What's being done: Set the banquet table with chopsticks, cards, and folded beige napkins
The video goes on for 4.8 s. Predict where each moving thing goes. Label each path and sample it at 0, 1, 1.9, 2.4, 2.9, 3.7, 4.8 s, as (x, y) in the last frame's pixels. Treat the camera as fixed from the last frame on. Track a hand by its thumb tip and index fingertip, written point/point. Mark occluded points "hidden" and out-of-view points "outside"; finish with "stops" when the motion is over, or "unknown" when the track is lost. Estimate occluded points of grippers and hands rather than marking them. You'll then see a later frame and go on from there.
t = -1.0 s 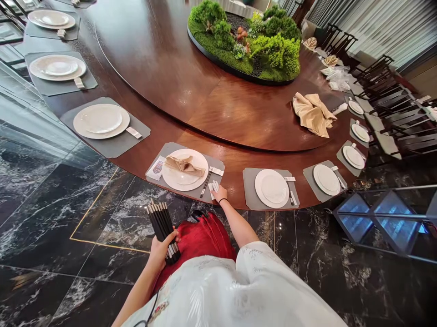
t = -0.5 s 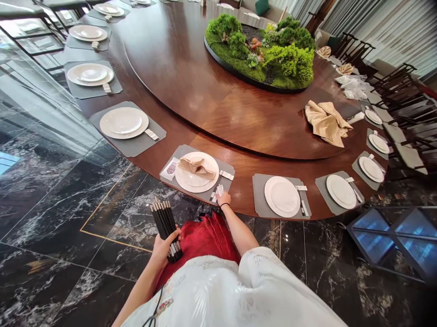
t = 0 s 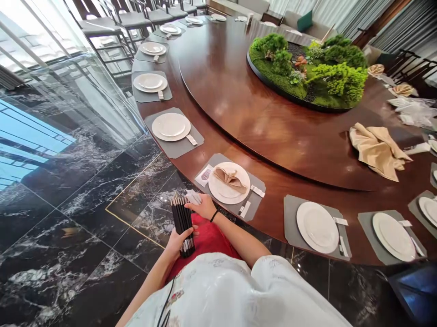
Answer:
bundle of black chopsticks: (182, 224) (136, 127) (145, 119) stops
bunch of white paper packets: (194, 197) (195, 129) (183, 147) (168, 150) (168, 151) (168, 151) (191, 156)
left hand: (193, 228)/(193, 225) (145, 132)/(145, 135) (150, 124)/(151, 126) stops
right hand: (185, 205)/(187, 198) (189, 130)/(190, 133) (178, 148)/(181, 149) (164, 153)/(170, 148) (165, 154)/(169, 150) (166, 153)/(169, 151) (186, 154)/(187, 157)

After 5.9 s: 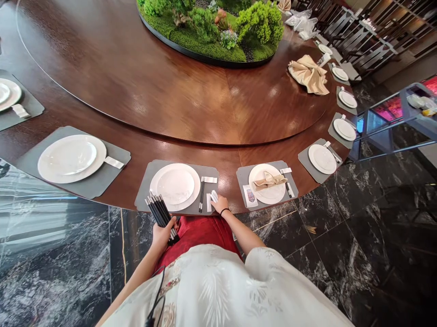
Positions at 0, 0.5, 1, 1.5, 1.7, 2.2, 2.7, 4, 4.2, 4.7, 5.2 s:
bundle of black chopsticks: (161, 216) (155, 220) (132, 237) (133, 237) (131, 235) (117, 237) hidden (90, 197) (91, 195) stops
bunch of white paper packets: (214, 196) (208, 199) (200, 209) (201, 209) (199, 207) (115, 203) (95, 172) (123, 160) (117, 159) (127, 164) (121, 160)
pair of black chopsticks: hidden hidden hidden hidden hidden hidden (85, 206) (104, 175) (103, 173) stops
left hand: (177, 217)/(172, 216) (170, 220)/(167, 218) (147, 236)/(149, 231) (149, 236)/(149, 232) (145, 235)/(146, 231) (127, 235)/(130, 232) unknown
right hand: (212, 202)/(215, 199) (207, 203)/(209, 201) (201, 213)/(201, 208) (203, 212)/(202, 207) (201, 211)/(200, 207) (106, 212)/(110, 207) (83, 181)/(91, 181) (121, 163)/(122, 163) (116, 162)/(117, 161) (122, 170)/(128, 162) (118, 165)/(121, 157)

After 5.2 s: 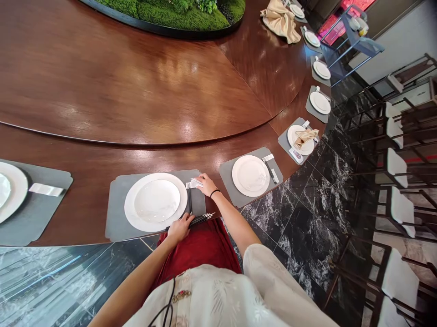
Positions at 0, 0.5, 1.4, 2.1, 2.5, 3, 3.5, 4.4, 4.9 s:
bundle of black chopsticks: (197, 220) (197, 220) (179, 207) (151, 216) (114, 270) outside outside outside (22, 234)
bunch of white paper packets: (197, 183) (195, 178) (216, 191) (203, 202) (201, 203) (8, 284) outside (44, 173) (62, 187)
white paper packet: hidden hidden (195, 200) (199, 212) (198, 211) (187, 213) (187, 213) hidden hidden
pair of black chopsticks: hidden hidden hidden hidden hidden hidden outside (26, 201) (32, 204)
left hand: (188, 228)/(194, 217) (191, 228)/(194, 217) (196, 209)/(188, 206) (174, 215)/(167, 212) (125, 264)/(127, 254) outside/(41, 319) outside outside/(0, 224) outside/(28, 226)
right hand: (198, 188)/(194, 180) (193, 184)/(192, 181) (207, 193)/(206, 191) (199, 211)/(203, 210) (199, 208)/(201, 208) outside outside (35, 180)/(41, 181) (58, 193)/(67, 183)

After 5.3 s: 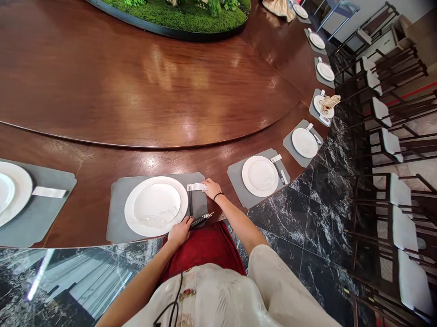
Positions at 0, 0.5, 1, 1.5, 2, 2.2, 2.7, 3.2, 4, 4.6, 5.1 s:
bundle of black chopsticks: (197, 223) (192, 220) (183, 206) (185, 208) (184, 212) (173, 220) (112, 296) outside outside (20, 240) (27, 237)
bunch of white paper packets: (200, 186) (213, 180) (205, 198) (204, 206) (205, 209) (203, 207) (198, 206) outside (28, 177) (46, 183) (44, 187)
white paper packet: hidden hidden (196, 198) (197, 207) (198, 215) (199, 215) (196, 214) (194, 210) stops
pair of black chopsticks: hidden hidden hidden hidden hidden hidden hidden hidden (10, 222) (32, 207) (33, 208)
left hand: (187, 230)/(193, 219) (192, 225)/(191, 221) (196, 204)/(194, 207) (199, 208)/(195, 208) (198, 212)/(193, 212) (188, 217)/(184, 218) (120, 288)/(127, 279) outside/(40, 324) outside (8, 248)/(32, 233) (2, 244)/(30, 230)
right hand: (203, 191)/(201, 184) (205, 185)/(204, 183) (195, 203)/(192, 201) (199, 214)/(196, 216) (198, 219)/(200, 217) (197, 217)/(200, 216) (198, 212)/(200, 209) outside (10, 190)/(19, 190) (43, 188)/(50, 184) (41, 190)/(46, 187)

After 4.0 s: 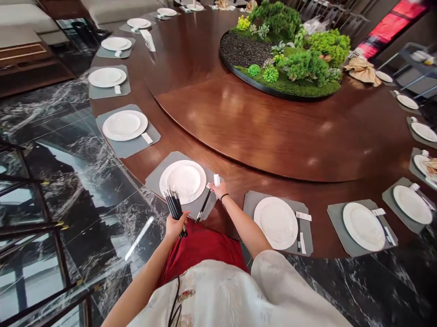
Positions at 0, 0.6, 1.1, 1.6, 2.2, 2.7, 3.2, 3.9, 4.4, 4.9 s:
bundle of black chopsticks: (175, 211) (195, 218) (196, 217) (191, 203) (196, 200) (165, 202) (127, 204) (92, 162) (98, 127) (123, 148)
bunch of white paper packets: (217, 180) (210, 184) (210, 186) (226, 192) (226, 203) (208, 204) (184, 188) (120, 137) (150, 123) (154, 132)
pair of black chopsticks: (203, 205) (202, 198) stops
white paper packet: hidden hidden hidden hidden (212, 199) (202, 209) (202, 205) stops
pair of black chopsticks: hidden hidden hidden hidden hidden hidden hidden (104, 163) (129, 140) (138, 141)
left hand: (189, 212)/(188, 213) (192, 222)/(198, 216) (187, 217)/(196, 213) (197, 209)/(195, 210) (207, 203)/(203, 203) unknown
right hand: (209, 186)/(210, 186) (210, 187)/(211, 185) (210, 188)/(209, 187) (224, 183)/(220, 182) (221, 198)/(216, 195) (202, 209)/(204, 210) (176, 189)/(180, 185) (105, 141)/(111, 144) (140, 124)/(142, 126) (150, 133)/(152, 135)

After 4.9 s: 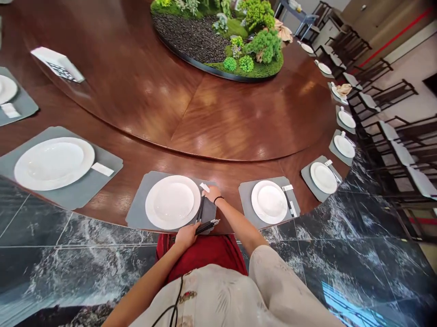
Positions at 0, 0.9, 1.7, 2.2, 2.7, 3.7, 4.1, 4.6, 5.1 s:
bundle of black chopsticks: (203, 227) (202, 232) (189, 208) (178, 213) (120, 246) (70, 197) (75, 200) (71, 197) (51, 181)
bunch of white paper packets: (205, 187) (215, 186) (216, 207) (211, 213) (177, 195) (101, 156) (102, 159) (99, 162) (90, 164)
white paper packet: hidden hidden (204, 209) (208, 219) stops
pair of black chopsticks: hidden hidden hidden hidden hidden (85, 179) (85, 177) (82, 176) (71, 164)
left hand: (196, 234)/(201, 224) (198, 236)/(202, 230) (200, 214)/(197, 212) (191, 213)/(186, 212) (129, 239)/(135, 232) (54, 201)/(73, 191) (63, 204)/(82, 193) (56, 196)/(75, 193) (43, 188)/(55, 186)
right hand: (204, 192)/(204, 192) (210, 189)/(207, 188) (211, 199)/(207, 207) (207, 218)/(209, 220) unknown

